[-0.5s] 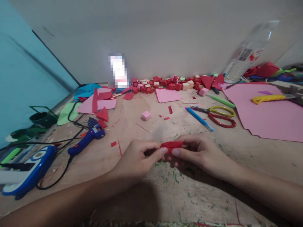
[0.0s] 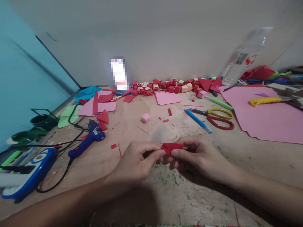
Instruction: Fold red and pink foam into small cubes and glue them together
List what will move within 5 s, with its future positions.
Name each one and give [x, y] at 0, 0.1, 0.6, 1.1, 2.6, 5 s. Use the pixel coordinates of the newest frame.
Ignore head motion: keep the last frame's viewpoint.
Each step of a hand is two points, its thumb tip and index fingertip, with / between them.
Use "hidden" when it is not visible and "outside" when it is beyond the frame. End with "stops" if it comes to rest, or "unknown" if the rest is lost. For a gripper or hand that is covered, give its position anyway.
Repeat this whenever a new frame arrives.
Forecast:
folded red paper piece: [172, 148] [172, 148] [176, 154] [176, 153] [170, 146] [171, 149]
left hand: [165, 152]/[167, 164] [164, 151]/[167, 164] [167, 156]/[170, 165] [166, 155]/[169, 164] [164, 149]/[165, 160] [152, 203]/[141, 216]
right hand: [167, 152]/[166, 157] [167, 153]/[166, 158] [166, 161]/[169, 167] [166, 162]/[175, 172] [168, 154]/[174, 162] [165, 153]/[177, 168]

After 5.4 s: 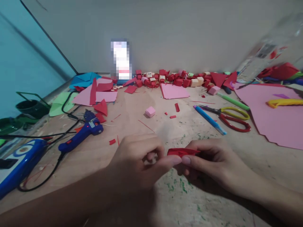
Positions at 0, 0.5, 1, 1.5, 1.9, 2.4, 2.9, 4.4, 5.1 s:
folded red paper piece: [183, 153] [183, 157] [181, 159] [181, 163] [182, 161] [181, 160] [181, 162] [182, 159] [181, 158]
left hand: [177, 155]/[161, 166] [174, 157]/[173, 168] [173, 162]/[177, 173] [168, 161]/[171, 175] [173, 163]/[173, 174] [175, 162]/[177, 172] [170, 160]/[174, 174] [172, 160]/[172, 170] [173, 160]/[174, 170]
right hand: [179, 156]/[185, 174] [176, 163]/[187, 177] [176, 163]/[180, 178] [175, 165]/[180, 179] [177, 163]/[184, 182] [175, 167]/[188, 186] [175, 167]/[181, 182] [176, 167]/[191, 184] [177, 162]/[191, 182]

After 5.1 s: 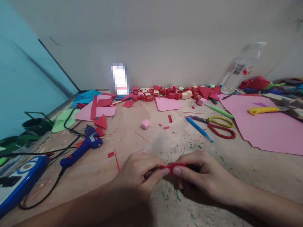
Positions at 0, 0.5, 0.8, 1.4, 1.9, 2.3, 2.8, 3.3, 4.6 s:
left hand: [166, 169]/[167, 179] [167, 172]/[169, 181] [165, 172]/[168, 183] [168, 172]/[169, 181] [160, 170]/[163, 188] [166, 170]/[168, 183] [167, 171]/[168, 182] [166, 167]/[165, 181] [168, 173]/[172, 178]
right hand: [168, 170]/[183, 189] [169, 173]/[175, 187] [169, 175]/[174, 190] [169, 172]/[174, 188] [169, 173]/[175, 191] [169, 173]/[178, 189] [169, 172]/[182, 193] [168, 179]/[177, 191] [169, 176]/[186, 196]

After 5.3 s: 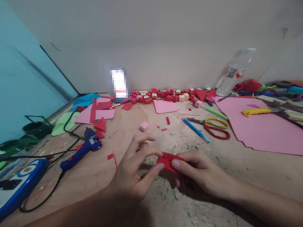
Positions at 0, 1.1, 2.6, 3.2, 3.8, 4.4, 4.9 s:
left hand: [157, 162]/[161, 159] [159, 164]/[167, 159] [156, 164]/[163, 170] [160, 165]/[165, 170] [165, 169]/[159, 167] [182, 156]/[170, 162] [175, 155]/[166, 165]
right hand: [169, 161]/[177, 187] [167, 168]/[178, 188] [172, 153]/[173, 176] [173, 152]/[173, 174] [171, 157]/[169, 170] [176, 162]/[174, 173] [173, 162]/[172, 170]

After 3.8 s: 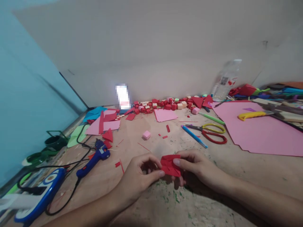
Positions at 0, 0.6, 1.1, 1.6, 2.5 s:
left hand: [165, 173]/[161, 171] [178, 160]/[170, 166] [173, 160]/[167, 170] unknown
right hand: [169, 162]/[170, 174] [173, 166]/[173, 176] [171, 166]/[172, 174] [169, 162]/[170, 170] [170, 157]/[167, 168]

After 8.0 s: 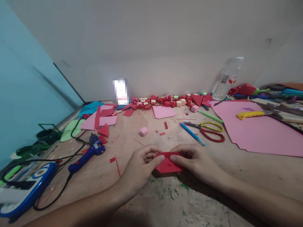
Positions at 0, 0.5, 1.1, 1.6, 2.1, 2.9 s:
left hand: [166, 157]/[165, 157] [166, 157]/[167, 161] [167, 161]/[168, 156] [166, 158]/[168, 163] [166, 157]/[168, 164] [166, 158]/[166, 166]
right hand: [169, 159]/[166, 162] [169, 157]/[164, 159] [168, 160]/[166, 162] [168, 158]/[166, 164] [168, 160]/[169, 169] [168, 159]/[169, 168]

